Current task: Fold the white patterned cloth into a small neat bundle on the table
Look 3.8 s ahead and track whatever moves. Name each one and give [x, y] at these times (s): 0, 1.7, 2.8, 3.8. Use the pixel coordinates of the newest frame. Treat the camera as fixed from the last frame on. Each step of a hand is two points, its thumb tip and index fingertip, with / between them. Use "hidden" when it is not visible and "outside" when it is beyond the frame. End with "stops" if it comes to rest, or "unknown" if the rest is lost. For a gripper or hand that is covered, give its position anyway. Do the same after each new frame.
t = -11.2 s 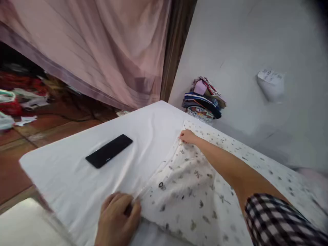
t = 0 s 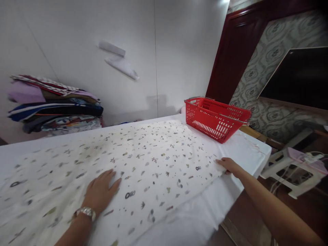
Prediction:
white patterned cloth: [113, 167] [113, 189] [115, 195] [131, 187]
left hand: [118, 180]/[115, 174] outside/[110, 241] outside outside
right hand: [217, 159]/[220, 163] [230, 168]/[230, 162] [185, 215]/[176, 217] [174, 227]/[154, 233]

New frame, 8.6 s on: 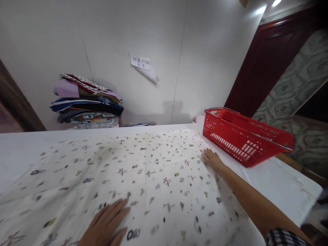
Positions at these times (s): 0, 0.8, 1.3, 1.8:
white patterned cloth: [136, 178] [123, 175] [117, 198] [114, 200]
left hand: [119, 229]/[130, 209] outside/[126, 238] outside outside
right hand: [203, 156]/[203, 151] [267, 207]/[260, 203] [255, 207]/[256, 212] [258, 204]/[257, 200]

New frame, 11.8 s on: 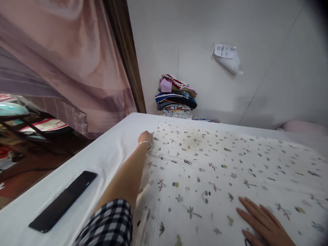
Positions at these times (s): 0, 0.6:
white patterned cloth: [225, 171] [228, 179]
left hand: [151, 134]/[150, 136] [149, 144]/[145, 144]

